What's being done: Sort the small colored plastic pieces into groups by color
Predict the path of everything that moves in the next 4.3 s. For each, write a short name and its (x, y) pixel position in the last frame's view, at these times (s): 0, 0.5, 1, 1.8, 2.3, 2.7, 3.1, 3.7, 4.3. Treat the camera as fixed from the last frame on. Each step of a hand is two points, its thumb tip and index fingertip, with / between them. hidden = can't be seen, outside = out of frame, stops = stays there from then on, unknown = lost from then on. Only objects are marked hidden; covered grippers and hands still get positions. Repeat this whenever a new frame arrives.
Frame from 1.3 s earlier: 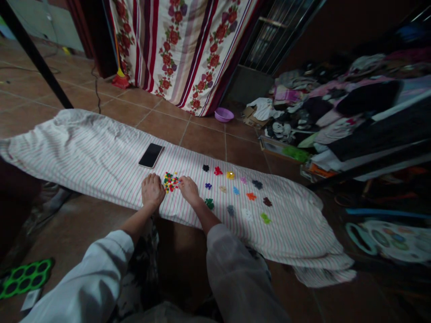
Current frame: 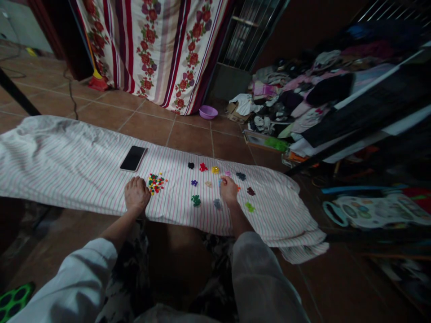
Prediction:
small orange plastic piece: hidden hidden hidden hidden (162, 182) (164, 183) (166, 184) (166, 184) (195, 182)
right hand: (223, 183)/(219, 178) (226, 186)/(221, 181) (225, 182)/(221, 178) (169, 185)/(164, 183) (165, 184)/(161, 183) (166, 186)/(164, 186) (168, 187)/(165, 184) (167, 187)/(164, 185) (196, 183)/(193, 180)

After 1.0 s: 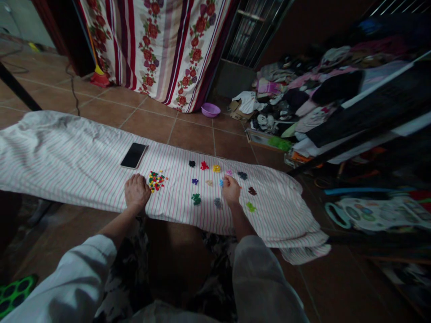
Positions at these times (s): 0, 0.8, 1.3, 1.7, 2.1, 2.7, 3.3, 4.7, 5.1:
small orange plastic piece: hidden hidden (162, 180) (165, 181) (167, 182) (167, 182) (196, 181) (235, 186) hidden
right hand: (226, 182)/(222, 177) (170, 183)/(164, 181) (166, 182)/(162, 181) (167, 184)/(165, 184) (169, 185)/(166, 182) (167, 185)/(164, 183) (196, 182)/(194, 179) (238, 189)/(235, 185) (218, 204)/(214, 199)

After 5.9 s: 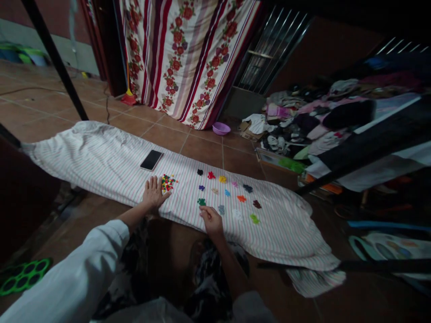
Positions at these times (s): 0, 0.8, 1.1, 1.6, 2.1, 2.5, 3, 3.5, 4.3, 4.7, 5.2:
small red plastic piece: hidden hidden hidden hidden hidden hidden hidden hidden (176, 191) (175, 187) (196, 183)
left hand: (169, 192)/(159, 179) (179, 187)/(178, 179) (178, 184)/(179, 183) (173, 186)/(178, 185) (168, 176)/(169, 176) (168, 180)/(166, 178) unknown
right hand: (203, 212)/(199, 210) (195, 214)/(190, 213) (195, 213)/(189, 213) (194, 213)/(189, 211) (194, 214)/(188, 212) (193, 214)/(188, 212) (203, 221)/(198, 220) (219, 230)/(213, 229) (182, 195)/(182, 191) (175, 191)/(174, 189) (195, 185)/(194, 183)

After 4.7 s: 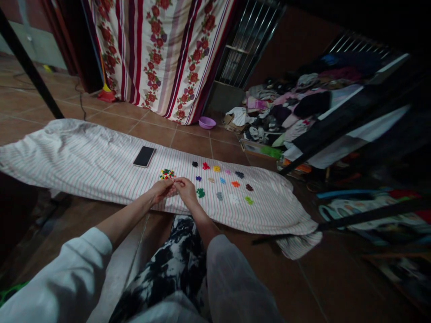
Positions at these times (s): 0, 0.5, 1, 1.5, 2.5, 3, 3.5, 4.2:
small red plastic piece: (174, 180) (194, 174) (203, 169) (209, 165) (210, 164) hidden hidden hidden
left hand: (176, 180)/(176, 182) (157, 175)/(158, 178) (156, 182)/(156, 178) stops
right hand: (175, 184)/(174, 182) (193, 176)/(192, 174) unknown

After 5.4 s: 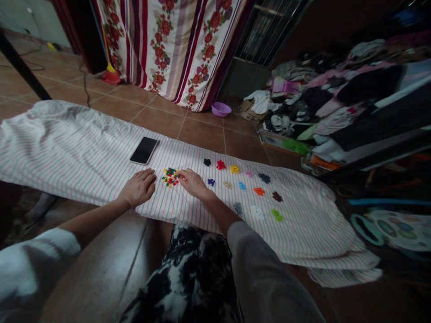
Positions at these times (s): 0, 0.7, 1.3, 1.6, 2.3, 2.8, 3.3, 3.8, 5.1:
small red plastic piece: (176, 176) (174, 176) (185, 169) (218, 162) (223, 165) hidden hidden hidden hidden
small red plastic piece: hidden hidden hidden hidden hidden hidden (175, 181) (176, 180) (223, 164)
right hand: (181, 179)/(175, 176) (175, 179)/(173, 178) (188, 172)/(183, 170) (217, 164)/(214, 162) (225, 167)/(220, 165) (202, 172)/(197, 171) (179, 184)/(172, 182) (178, 182)/(174, 181) (225, 167)/(222, 165)

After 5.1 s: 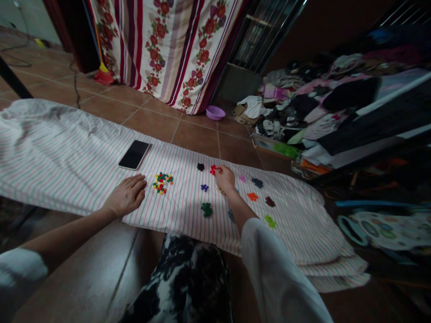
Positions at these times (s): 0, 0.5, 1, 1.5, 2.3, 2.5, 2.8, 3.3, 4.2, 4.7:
small orange plastic piece: hidden hidden hidden (171, 181) (173, 180) (186, 180) (219, 183) (256, 192) (254, 194) hidden
right hand: (218, 171)/(215, 169) (216, 172)/(212, 170) (185, 178)/(179, 178) (173, 184)/(170, 184) (177, 185)/(172, 183) (189, 183)/(184, 182) (221, 186)/(216, 184) (259, 193)/(254, 190) (258, 197)/(252, 192) (227, 181)/(222, 177)

